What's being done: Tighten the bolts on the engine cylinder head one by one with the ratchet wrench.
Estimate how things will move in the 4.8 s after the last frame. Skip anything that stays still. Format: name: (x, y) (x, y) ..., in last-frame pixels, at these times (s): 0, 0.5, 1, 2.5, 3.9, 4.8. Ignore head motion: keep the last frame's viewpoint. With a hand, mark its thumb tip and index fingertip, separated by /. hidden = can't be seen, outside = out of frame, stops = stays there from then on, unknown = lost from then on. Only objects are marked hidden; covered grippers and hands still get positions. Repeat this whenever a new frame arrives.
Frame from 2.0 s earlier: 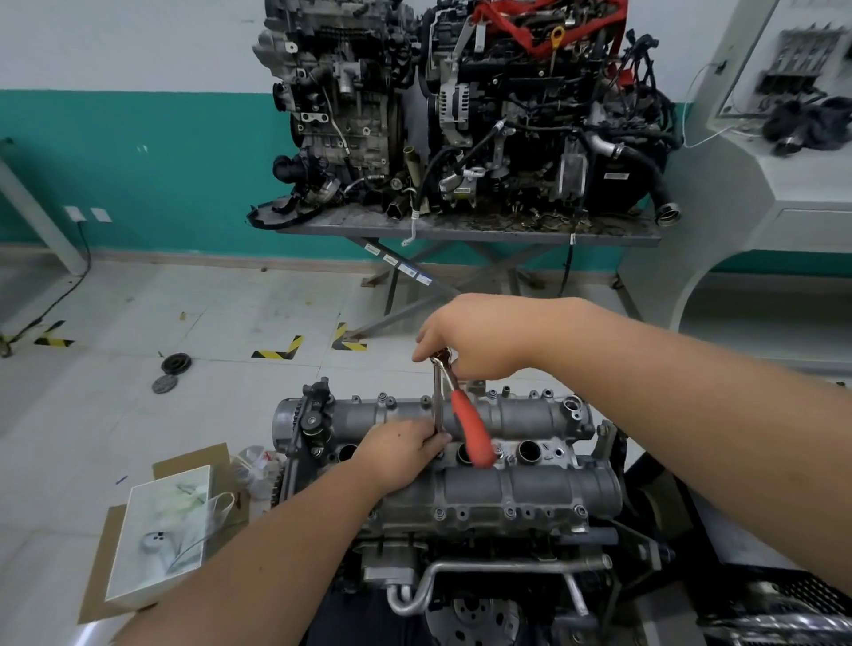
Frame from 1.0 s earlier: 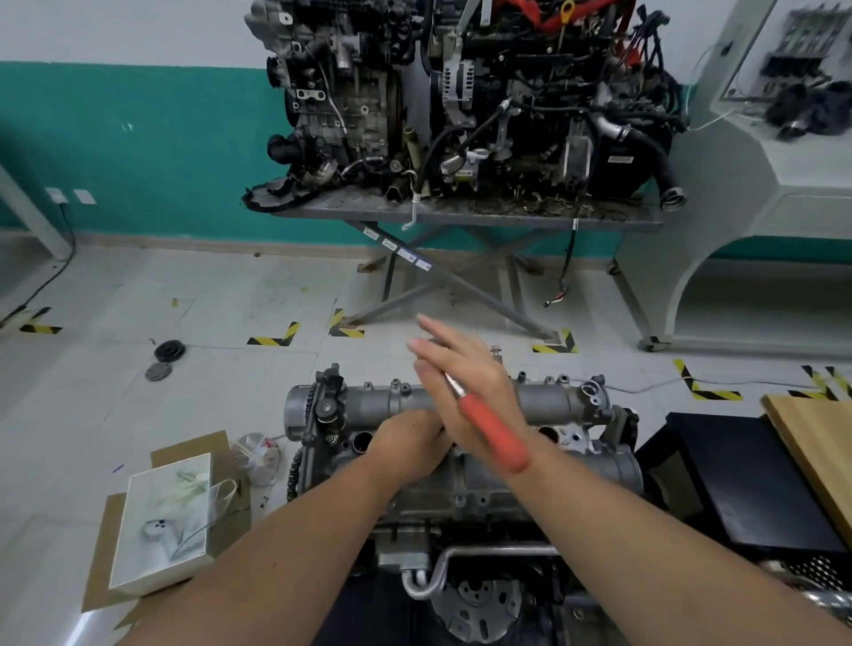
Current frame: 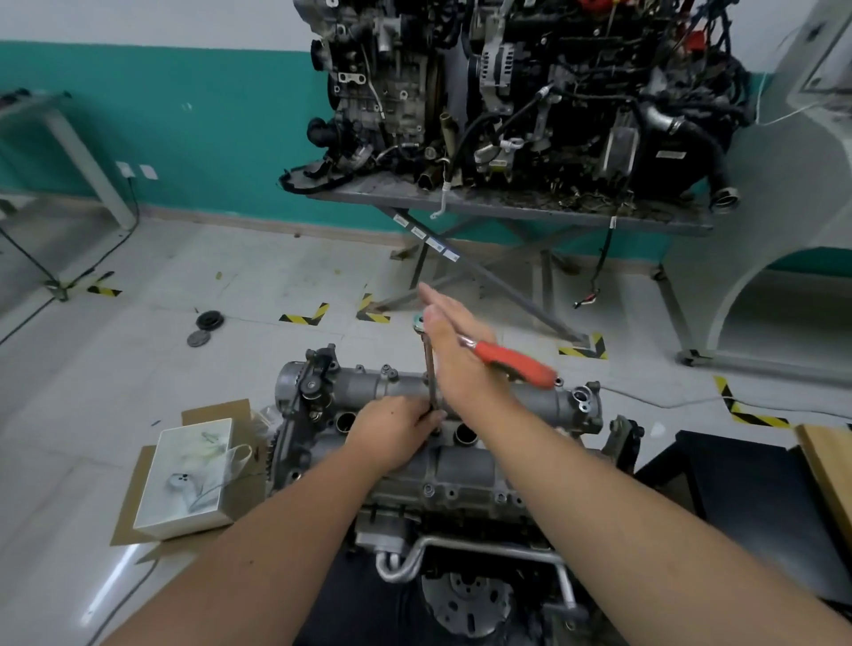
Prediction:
red-handled ratchet wrench with extension: (475, 348) (373, 340) (463, 301) (491, 337) (456, 373) (445, 299)
right hand: (423, 309)/(407, 289) (368, 330)/(397, 336) (417, 315)/(412, 320) (424, 314)/(424, 321) (417, 335)/(415, 299) (422, 329)/(416, 333)

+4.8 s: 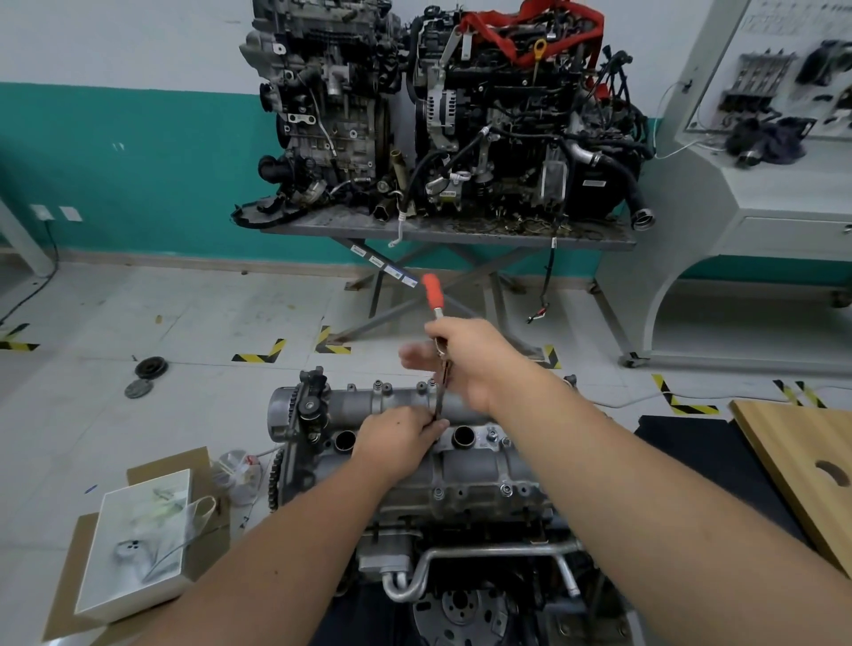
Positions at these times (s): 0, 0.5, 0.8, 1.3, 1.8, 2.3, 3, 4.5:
red-handled ratchet wrench with extension: (438, 309) (411, 374) (400, 357) (506, 341) (418, 367) (402, 345) (422, 379) (386, 380)
left hand: (444, 419)/(423, 438) (441, 413)/(435, 430) (439, 413)/(427, 423) (443, 417)/(419, 441) (439, 417)/(422, 432) (442, 417)/(426, 431) (437, 414)/(433, 417) (423, 418)/(415, 417)
right hand: (424, 336)/(419, 340) (429, 361)/(412, 340) (406, 357)/(408, 324) (443, 320)/(448, 322) (432, 354)/(427, 348) (411, 341)/(428, 353) (435, 354)/(410, 327) (406, 357)/(399, 333)

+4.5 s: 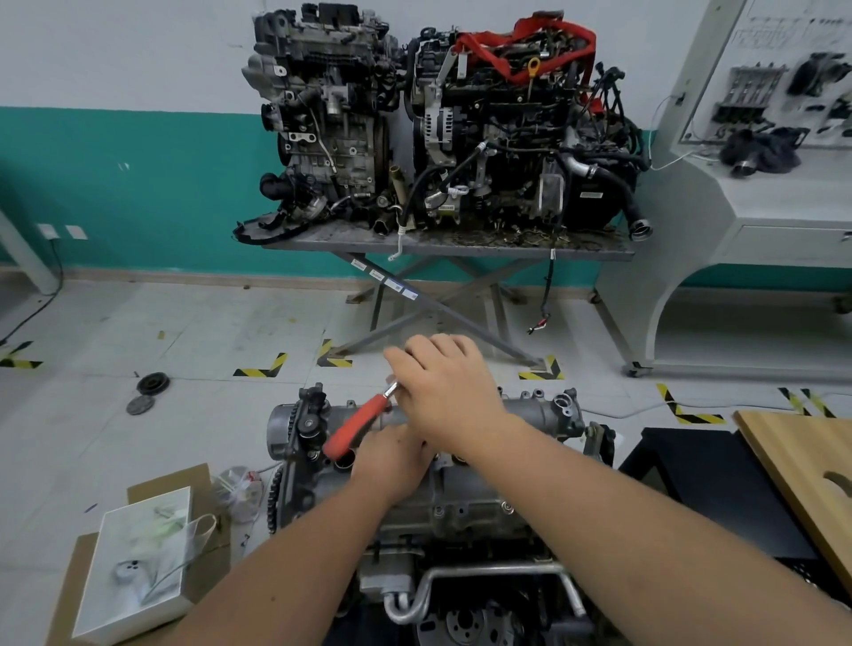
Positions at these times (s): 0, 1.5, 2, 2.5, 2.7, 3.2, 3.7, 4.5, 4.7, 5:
red-handled ratchet wrench with extension: (385, 397) (379, 412) (393, 352) (460, 410) (478, 375) (439, 330) (442, 335) (476, 356) (447, 393) (389, 417)
left hand: (423, 434)/(415, 433) (442, 431)/(426, 439) (441, 434)/(425, 453) (437, 439)/(425, 449) (436, 434)/(421, 450) (443, 436)/(427, 446) (442, 436)/(427, 448) (437, 433)/(424, 450) (416, 435)/(415, 445) (421, 434)/(439, 421)
right hand: (404, 375)/(397, 350) (384, 403)/(399, 390) (394, 350)/(426, 365) (418, 367)/(409, 371) (433, 338)/(396, 354) (420, 353)/(415, 352) (434, 353)/(417, 350) (411, 352)/(442, 358) (403, 359)/(393, 332) (411, 390)/(400, 380)

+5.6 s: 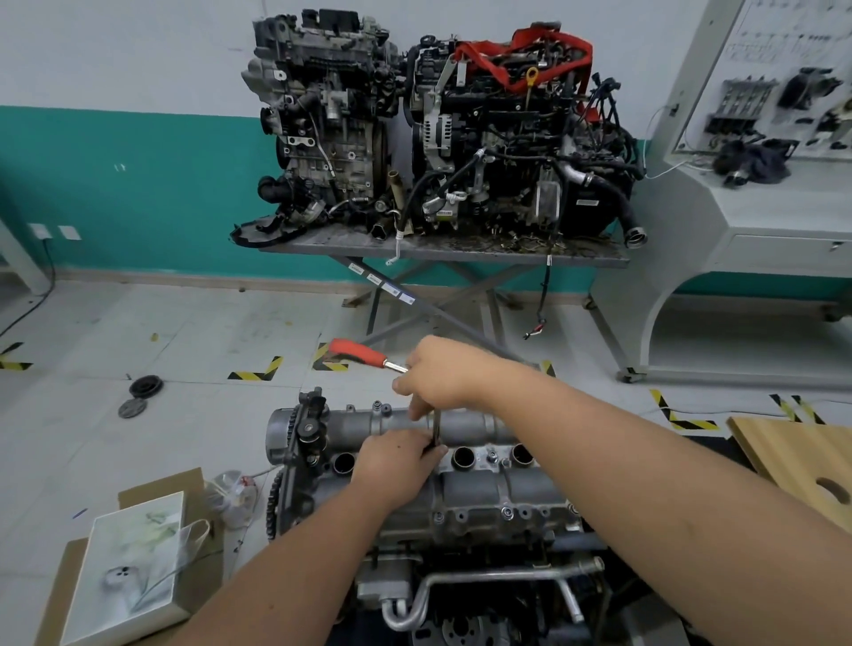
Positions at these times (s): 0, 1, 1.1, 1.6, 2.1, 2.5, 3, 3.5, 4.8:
red-handled ratchet wrench with extension: (385, 362) (463, 385) (452, 403) (378, 402) (389, 345) (428, 332) (458, 386) (461, 401) hidden
left hand: (442, 444)/(425, 456) (422, 444)/(413, 457) (419, 443)/(414, 449) (421, 433)/(421, 433) (384, 393)/(406, 391) (445, 343)/(436, 366) (461, 389)/(433, 384) (478, 389)/(461, 369) unknown
right hand: (402, 386)/(413, 399) (416, 359)/(410, 339) (414, 372)/(405, 343) (408, 384)/(406, 380) (399, 369)/(401, 384) (408, 378)/(404, 375) (424, 433)/(431, 424) unknown

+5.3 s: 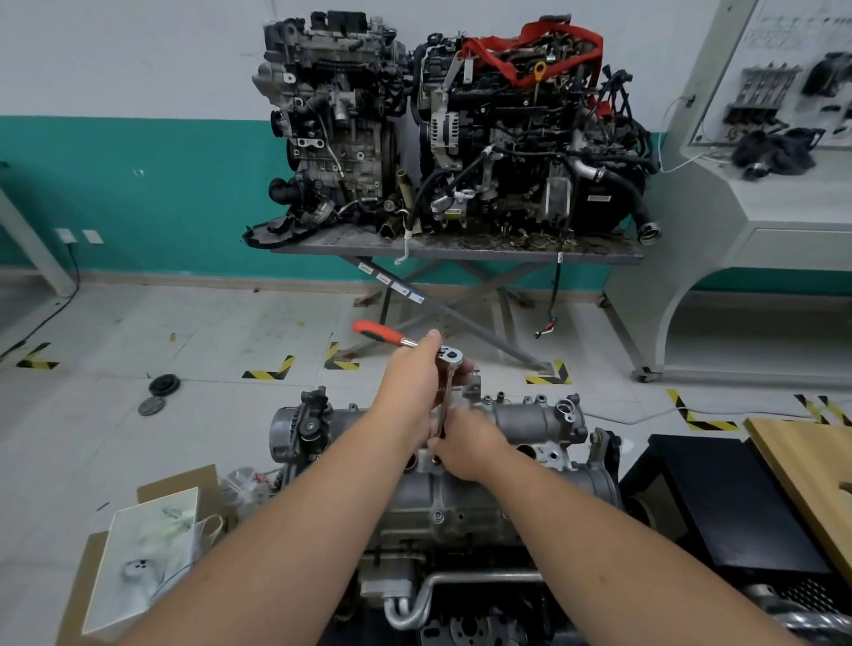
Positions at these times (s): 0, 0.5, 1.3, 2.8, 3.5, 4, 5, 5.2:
red-handled ratchet wrench with extension: (402, 340) (485, 348) (418, 391) (435, 407) (439, 338) (440, 321) (485, 320) (483, 320)
left hand: (436, 335)/(462, 354) (462, 354)/(454, 360) (446, 349)/(473, 349) (469, 374)/(466, 346) (450, 343)/(461, 356) (463, 347)/(476, 339) (510, 341)/(515, 334) (508, 338)/(513, 331)
right hand: (434, 435)/(447, 423) (434, 439)/(438, 437) (432, 439)/(428, 426) (436, 439)/(431, 427) (431, 440)/(439, 443) (463, 425)/(475, 435) (489, 433)/(505, 442) (491, 434)/(507, 440)

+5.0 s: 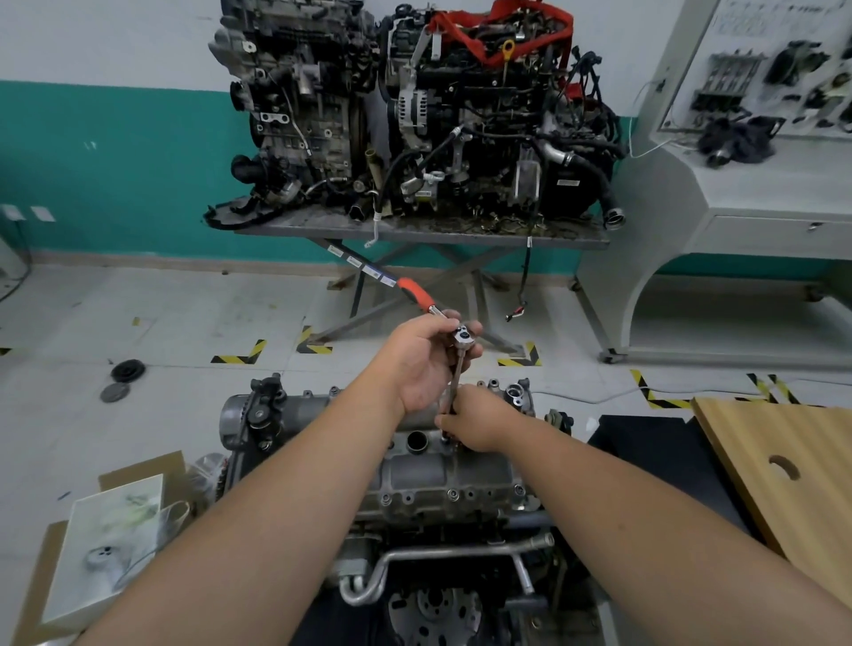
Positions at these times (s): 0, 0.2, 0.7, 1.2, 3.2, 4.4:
red-handled ratchet wrench with extension: (433, 308) (431, 307) (443, 307) (481, 314) (407, 392) (421, 383)
left hand: (455, 328)/(458, 322) (453, 326)/(456, 319) (458, 330)/(467, 325) (477, 332)/(478, 346) (453, 430)/(444, 422) (438, 414)/(437, 431)
right hand: (439, 418)/(453, 426) (441, 419)/(455, 424) (446, 417)/(451, 425) (442, 423)/(452, 434) (430, 369)/(418, 353) (443, 365)/(431, 358)

